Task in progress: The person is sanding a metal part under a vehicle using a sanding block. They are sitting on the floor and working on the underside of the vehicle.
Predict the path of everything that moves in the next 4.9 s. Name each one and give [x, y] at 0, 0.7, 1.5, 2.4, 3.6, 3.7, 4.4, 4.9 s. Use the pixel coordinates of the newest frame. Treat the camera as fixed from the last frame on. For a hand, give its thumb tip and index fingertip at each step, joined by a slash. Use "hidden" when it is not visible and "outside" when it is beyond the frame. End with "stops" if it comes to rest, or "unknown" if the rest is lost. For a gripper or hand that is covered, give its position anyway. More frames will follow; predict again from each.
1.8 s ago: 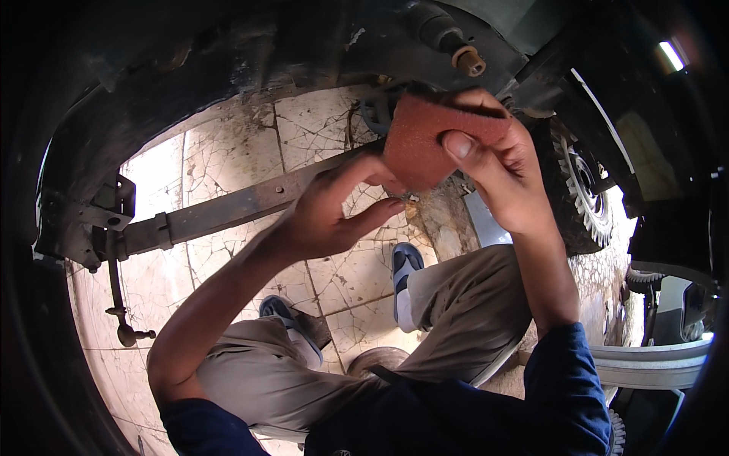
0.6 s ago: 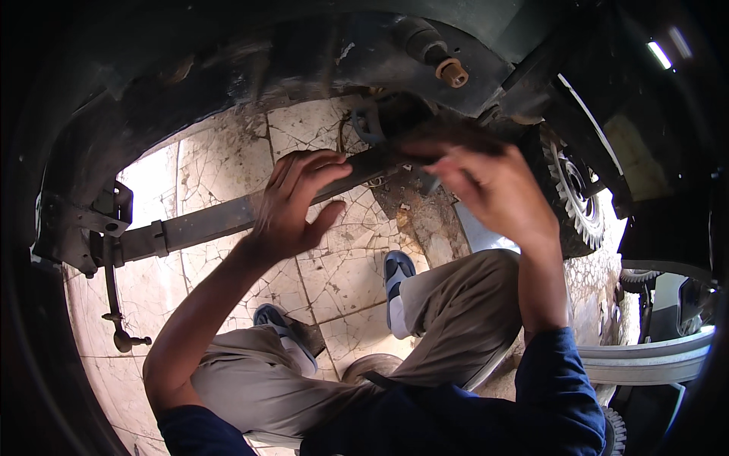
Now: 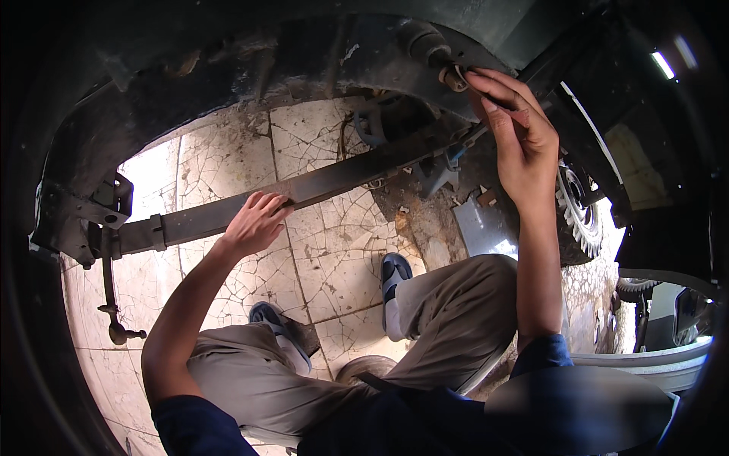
reddish-brown sandpaper sheet: [483, 103] [475, 105] [471, 97] [472, 94] [476, 115] stops
left hand: [281, 225]/[291, 208] [280, 224]/[291, 204] [277, 219]/[289, 201] [273, 218]/[282, 197] stops
right hand: [495, 107]/[473, 98] [494, 100]/[470, 93] [493, 115]/[464, 82] [492, 119]/[459, 82] [493, 101]/[473, 90] stops

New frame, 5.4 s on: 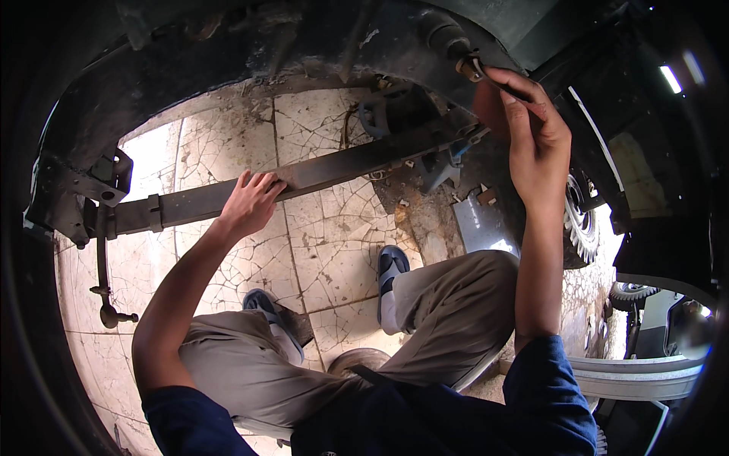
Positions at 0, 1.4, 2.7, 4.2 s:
reddish-brown sandpaper sheet: [493, 105] [477, 97] [489, 92] [492, 90]
right hand: [514, 98]/[490, 77] [505, 119]/[471, 77] [509, 97]/[486, 68] [499, 102]/[486, 73]

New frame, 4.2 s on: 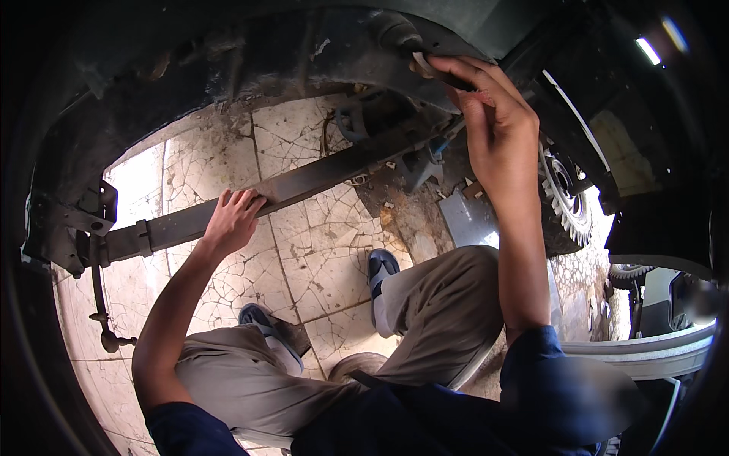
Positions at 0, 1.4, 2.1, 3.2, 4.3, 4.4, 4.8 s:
reddish-brown sandpaper sheet: [450, 82] [443, 79] [430, 79] [452, 92] stops

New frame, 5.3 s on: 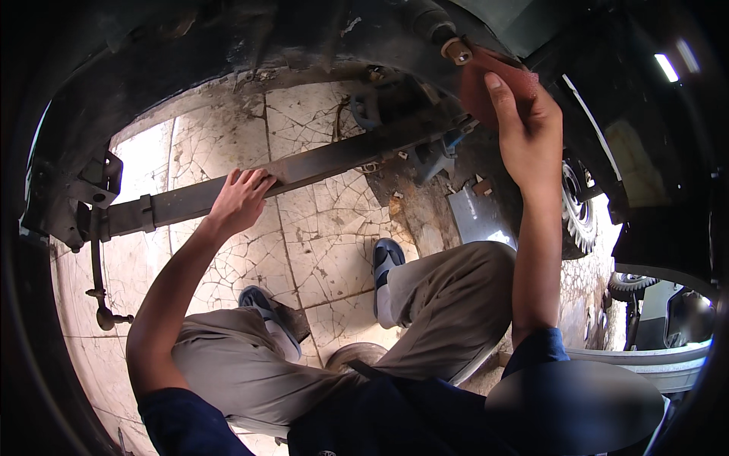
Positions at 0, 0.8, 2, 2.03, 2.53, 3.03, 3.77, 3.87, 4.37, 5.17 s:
right hand: [492, 76]/[477, 55] [503, 76]/[492, 67] [494, 72]/[474, 49] [493, 72]/[472, 49] [496, 72]/[477, 50] [497, 77]/[479, 52] [495, 75]/[474, 51] [495, 77]/[476, 59] [493, 74]/[470, 47] [493, 72]/[472, 48]

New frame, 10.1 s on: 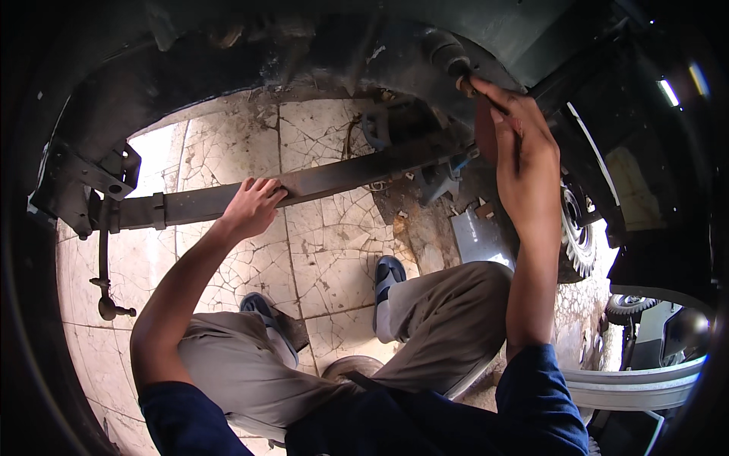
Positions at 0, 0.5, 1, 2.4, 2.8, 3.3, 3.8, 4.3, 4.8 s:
right hand: [505, 114]/[483, 86] [505, 108]/[482, 82] [504, 104]/[483, 80] [507, 103]/[484, 81] stops

